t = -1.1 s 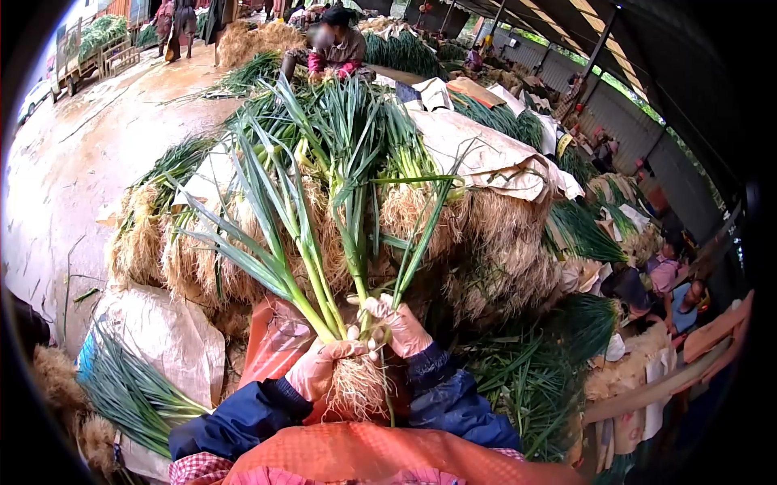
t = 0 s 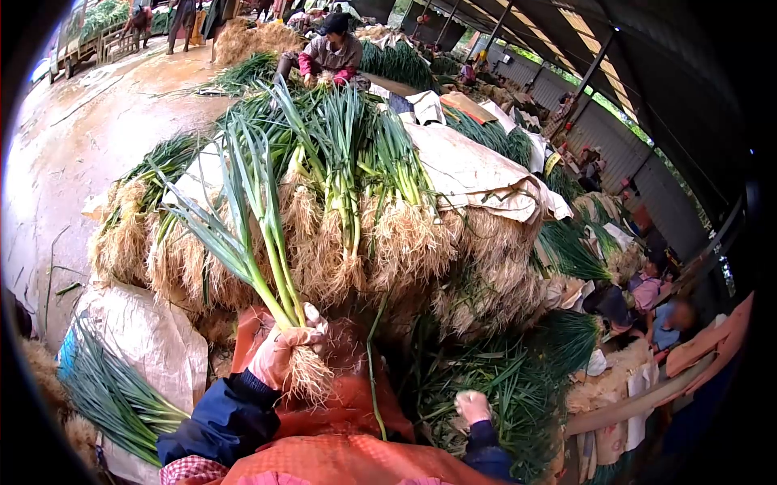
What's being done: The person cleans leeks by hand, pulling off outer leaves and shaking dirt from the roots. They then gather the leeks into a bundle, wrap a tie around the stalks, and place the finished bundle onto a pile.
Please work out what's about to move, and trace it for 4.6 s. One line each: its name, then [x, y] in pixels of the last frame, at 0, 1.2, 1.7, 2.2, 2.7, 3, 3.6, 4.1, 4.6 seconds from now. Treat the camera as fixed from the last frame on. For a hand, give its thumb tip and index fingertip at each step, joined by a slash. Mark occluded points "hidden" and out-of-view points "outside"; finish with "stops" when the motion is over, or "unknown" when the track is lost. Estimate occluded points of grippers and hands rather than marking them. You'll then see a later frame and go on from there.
bunch of leeks with roots: [270, 269] [270, 284] [274, 286] [288, 289] [292, 289] [303, 288] [302, 290] [301, 285] [302, 283]
left hand: [314, 336]/[313, 320] [322, 333]/[315, 322] [326, 331]/[323, 315] [337, 338]/[331, 320] [342, 341]/[335, 324] [350, 343]/[344, 328] [349, 340]/[356, 338] [330, 346]/[335, 337] [325, 327]/[334, 320]
right hand: [457, 396]/[455, 397] [450, 282]/[449, 257] [385, 302]/[371, 301] [338, 273]/[336, 267] [348, 274]/[344, 278] [376, 291]/[364, 296] [351, 297]/[356, 293] [344, 276]/[329, 279] [367, 303]/[352, 309]

